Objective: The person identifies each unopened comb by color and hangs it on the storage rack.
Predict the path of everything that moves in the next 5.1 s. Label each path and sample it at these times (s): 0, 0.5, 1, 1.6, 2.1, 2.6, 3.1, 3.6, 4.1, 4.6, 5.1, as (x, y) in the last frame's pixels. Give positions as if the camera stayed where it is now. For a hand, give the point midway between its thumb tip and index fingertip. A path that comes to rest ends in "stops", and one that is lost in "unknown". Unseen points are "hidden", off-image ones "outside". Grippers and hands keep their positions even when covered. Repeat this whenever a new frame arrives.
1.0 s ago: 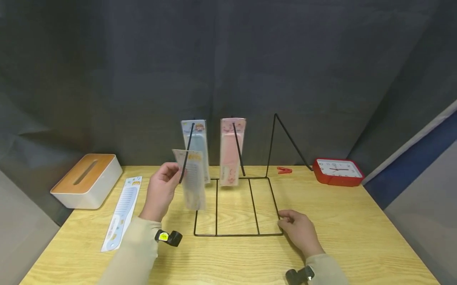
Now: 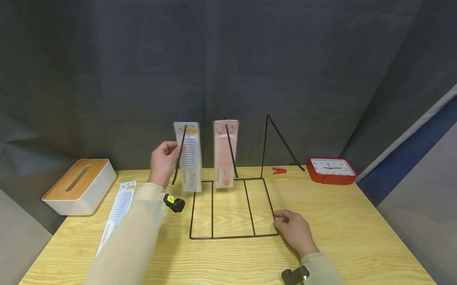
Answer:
packaged light blue comb: (116, 215) (116, 215) (116, 215) (116, 215) (116, 215) (125, 220) (135, 214) (146, 209) (144, 208) (160, 227) (172, 228)
left hand: (189, 145) (192, 148) (179, 166) (141, 179) (133, 194) (138, 202) (144, 187) (147, 185) (141, 190) (160, 209) (175, 211)

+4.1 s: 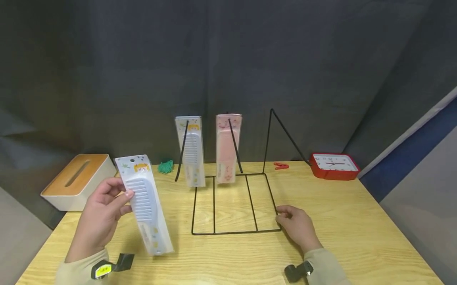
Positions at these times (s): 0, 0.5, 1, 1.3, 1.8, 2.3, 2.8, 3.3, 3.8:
packaged light blue comb: (146, 206) (166, 227) (179, 227) (179, 226) (180, 226) (180, 223) (182, 212) (185, 185) hidden
left hand: (142, 187) (162, 206) (178, 208) (177, 206) (178, 205) (178, 204) (182, 195) (185, 171) unknown

